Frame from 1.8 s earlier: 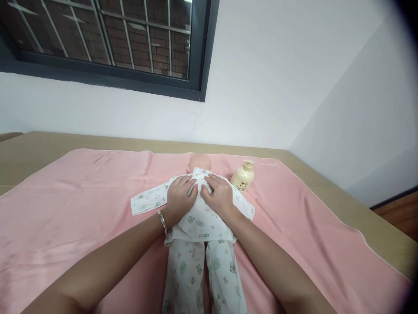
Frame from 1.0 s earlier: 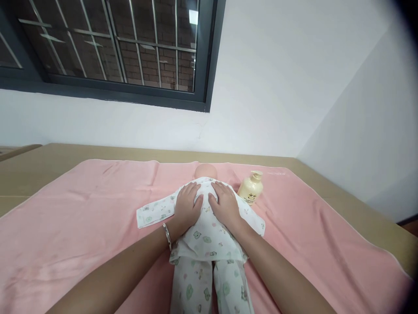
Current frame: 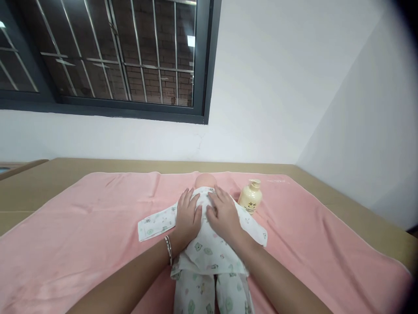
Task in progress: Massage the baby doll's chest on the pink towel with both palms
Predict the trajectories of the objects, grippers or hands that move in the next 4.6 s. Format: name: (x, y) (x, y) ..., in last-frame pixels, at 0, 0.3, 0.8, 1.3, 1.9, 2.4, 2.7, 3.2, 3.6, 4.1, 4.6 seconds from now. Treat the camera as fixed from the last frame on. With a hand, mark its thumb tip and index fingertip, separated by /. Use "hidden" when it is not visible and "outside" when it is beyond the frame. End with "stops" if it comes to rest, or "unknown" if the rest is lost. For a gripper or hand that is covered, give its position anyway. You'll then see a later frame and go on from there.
left hand: (198, 206)/(201, 196) (198, 206)/(200, 196) (199, 205)/(201, 198) (201, 206)/(205, 198) (227, 172)/(238, 173) (217, 183)/(228, 184) (195, 188)/(207, 188) (190, 192)/(205, 190) (186, 190)/(217, 190) (198, 234)/(209, 193) (186, 197)/(215, 189)
right hand: (211, 206)/(208, 193) (208, 207)/(208, 192) (206, 208)/(206, 195) (228, 198)/(226, 185) (253, 192)/(245, 179) (253, 188)/(248, 184) (251, 186)/(248, 181) (247, 185)/(244, 176) (194, 229)/(198, 187) outside/(166, 229) outside/(168, 234)

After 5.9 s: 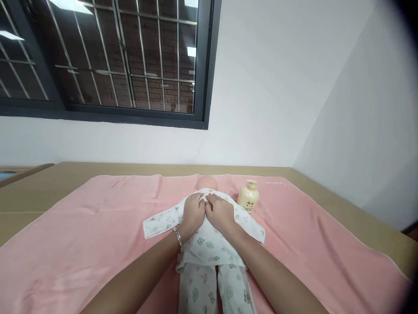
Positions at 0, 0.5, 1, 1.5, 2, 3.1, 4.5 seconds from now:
right hand: (208, 201)/(205, 198) (207, 211)/(211, 199) (206, 210)/(209, 198) (208, 204)/(214, 192) (208, 204)/(213, 193) (211, 203)/(216, 194) (211, 205)/(215, 197)

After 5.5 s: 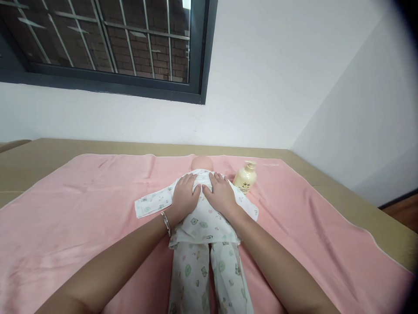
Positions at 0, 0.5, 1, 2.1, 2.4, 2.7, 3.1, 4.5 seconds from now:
left hand: (198, 184)/(199, 176) (198, 184)/(199, 176) (198, 185)/(197, 174) (198, 185)/(200, 176) (198, 185)/(199, 182) (198, 184)/(202, 176) (198, 185)/(198, 186) (196, 186)/(203, 180)
right hand: (204, 185)/(210, 173) (204, 185)/(210, 173) (204, 185)/(210, 173) (205, 185)/(210, 172) (206, 188)/(209, 182) (204, 187)/(207, 173) (204, 188)/(209, 176) (205, 187)/(203, 175)

